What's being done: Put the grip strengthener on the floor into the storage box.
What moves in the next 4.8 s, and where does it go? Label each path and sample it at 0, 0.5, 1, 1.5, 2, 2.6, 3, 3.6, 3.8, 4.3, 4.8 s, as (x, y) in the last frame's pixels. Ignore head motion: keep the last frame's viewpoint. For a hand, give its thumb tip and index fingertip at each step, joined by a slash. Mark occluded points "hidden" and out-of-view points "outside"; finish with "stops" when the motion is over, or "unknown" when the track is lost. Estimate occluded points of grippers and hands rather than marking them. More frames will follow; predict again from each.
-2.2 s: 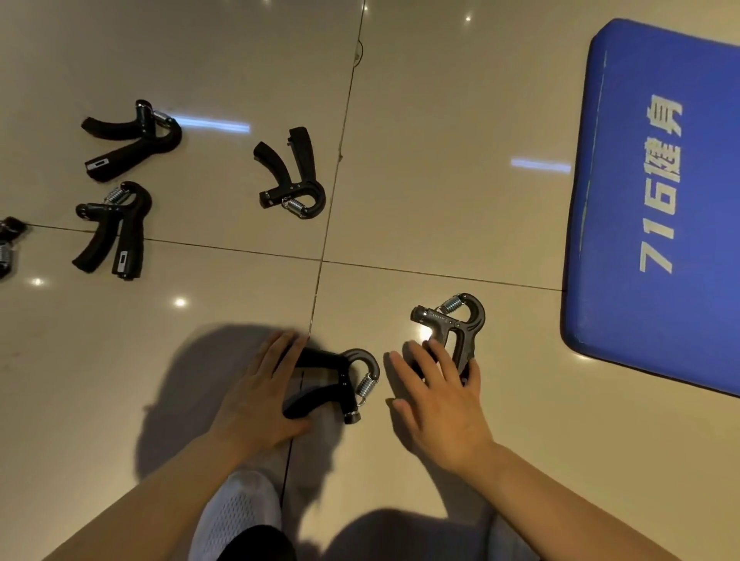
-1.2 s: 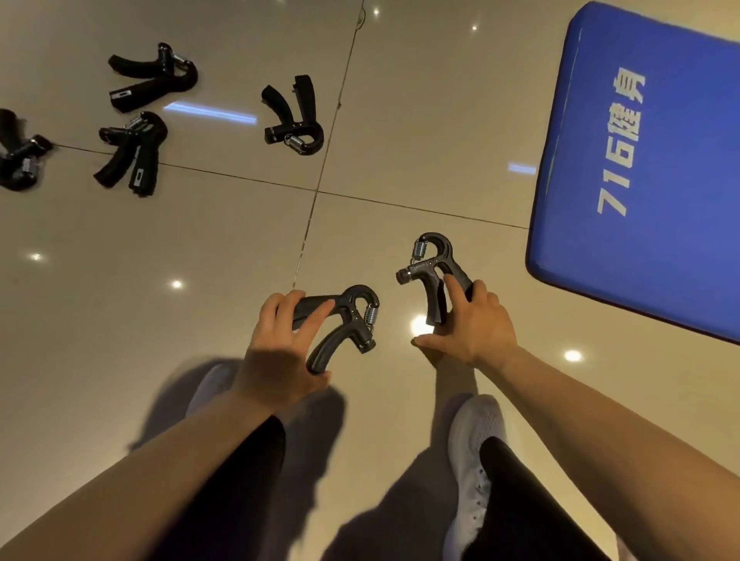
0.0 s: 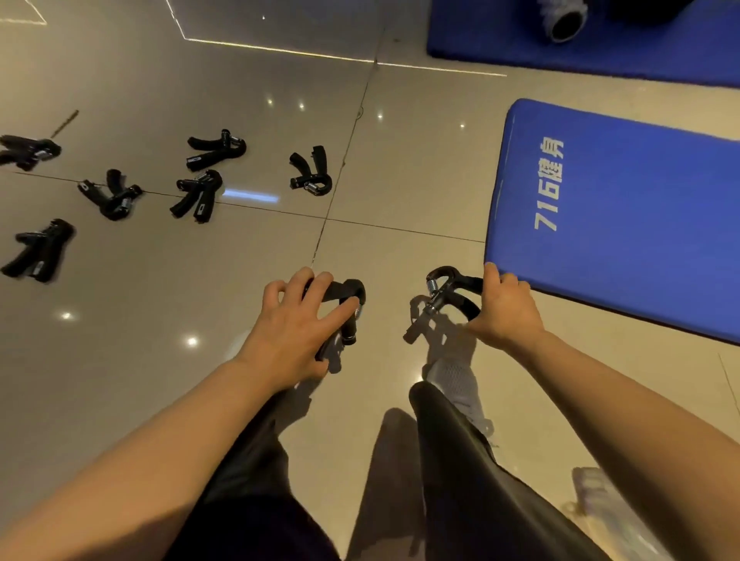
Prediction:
gray-black grip strengthener: (345, 310) outside outside outside outside outside outside outside outside outside outside
gray-black grip strengthener: (449, 297) outside outside outside outside outside outside outside outside outside outside
left hand: (319, 369)/(344, 298) outside unknown
right hand: (460, 325)/(482, 274) outside outside outside outside outside outside outside outside outside outside

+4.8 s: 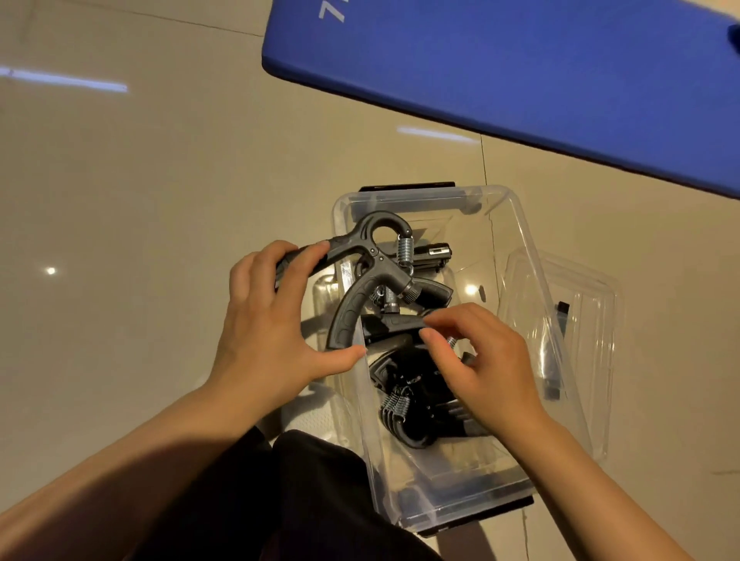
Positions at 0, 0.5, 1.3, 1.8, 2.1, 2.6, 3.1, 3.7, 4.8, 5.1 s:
gray-black grip strengthener: (364, 266) (345, 233) (417, 294) (421, 305) (404, 275) (406, 273) (402, 272) (412, 272) (402, 272) (410, 276)
left hand: (365, 347)/(322, 245) (370, 321)/(304, 209) (399, 370)/(370, 246) (398, 368)/(370, 250) (397, 362)/(376, 253) (398, 366)/(377, 256) (396, 363)/(377, 256) (397, 362)/(377, 254) (394, 361)/(378, 256) (400, 370)/(382, 262)
right hand: (428, 327)/(421, 318) (406, 274)/(411, 274) (458, 325)/(447, 311) (428, 356)/(435, 278) (431, 310)/(433, 250) (435, 298)/(427, 252) (444, 295)/(448, 292) (468, 317)/(460, 291) (426, 290)/(433, 238) (440, 355)/(466, 296)

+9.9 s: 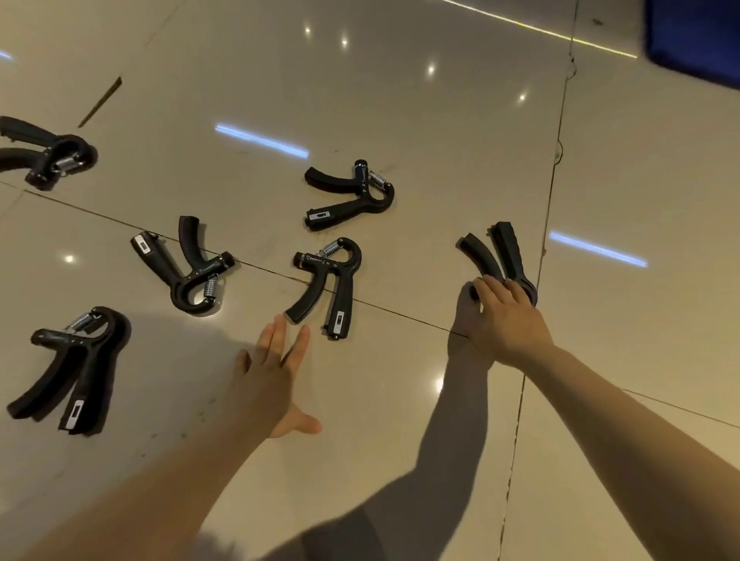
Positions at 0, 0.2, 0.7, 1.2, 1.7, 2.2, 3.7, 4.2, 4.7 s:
gray-black grip strengthener: (499, 268) (479, 312) (443, 360) (465, 386) (466, 411) (467, 423) hidden hidden hidden
gray-black grip strengthener with counter: (328, 282) (328, 282) (328, 282) (324, 303) (315, 338) (304, 403) hidden hidden hidden
left hand: (323, 422)/(302, 322) (323, 423)/(302, 320) (338, 336)/(295, 291) (332, 367)/(305, 313) (314, 408)/(275, 337) (301, 475)/(273, 393) unknown
right hand: (478, 324)/(477, 278) (467, 408)/(462, 337) (408, 375)/(447, 308) (395, 388)/(393, 354) (430, 503)/(392, 435) (462, 503)/(400, 439) unknown

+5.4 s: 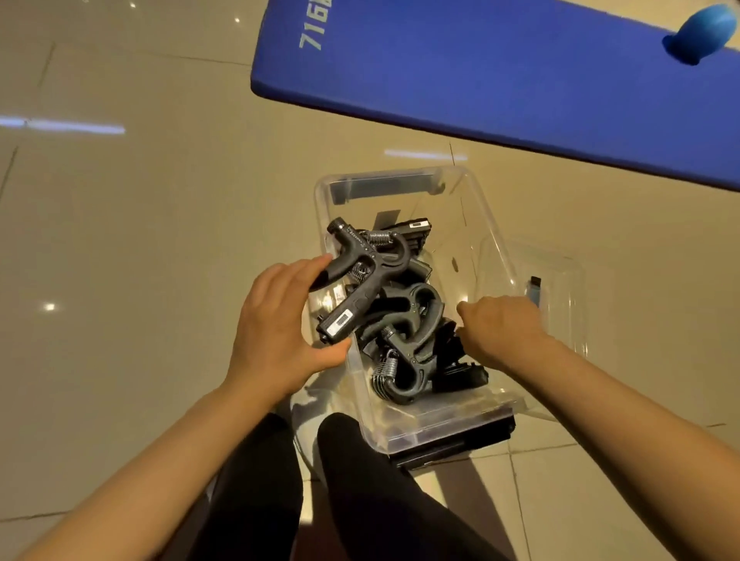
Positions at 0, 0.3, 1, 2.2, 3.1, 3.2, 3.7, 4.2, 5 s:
gray-black grip strengthener with counter: (361, 272) (364, 270) (364, 269) (371, 272) (413, 254) (415, 253) (454, 271) (398, 308) (390, 308)
left hand: (351, 337)/(327, 255) (355, 336)/(326, 255) (354, 335)/(328, 260) (360, 339)/(334, 263) (404, 347)/(374, 271) (393, 351)/(364, 267) (389, 360)/(360, 276) (390, 365)/(349, 268) (390, 364)/(347, 268)
right hand: (461, 324)/(466, 314) (435, 379)/(400, 321) (450, 377)/(417, 335) (445, 354)/(413, 340) (442, 278)/(449, 260) (460, 242)/(463, 224) (467, 268)/(479, 254) (372, 321)/(372, 265) (371, 341)/(349, 270)

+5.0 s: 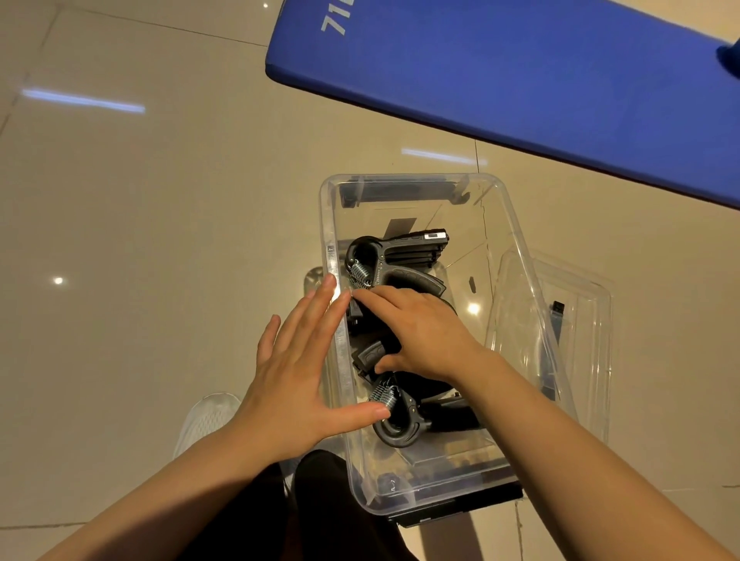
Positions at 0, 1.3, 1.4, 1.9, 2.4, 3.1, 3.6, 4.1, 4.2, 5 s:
gray-black grip strengthener with counter: (395, 331) (411, 330) (412, 329) (410, 343) (410, 343) hidden hidden hidden hidden hidden
left hand: (390, 409)/(348, 288) (390, 343)/(381, 303) (395, 337)/(386, 298) (374, 362)/(385, 306) unknown
right hand: (371, 367)/(353, 285) (415, 348)/(449, 288) (412, 346)/(451, 285) (484, 425)/(507, 351) unknown

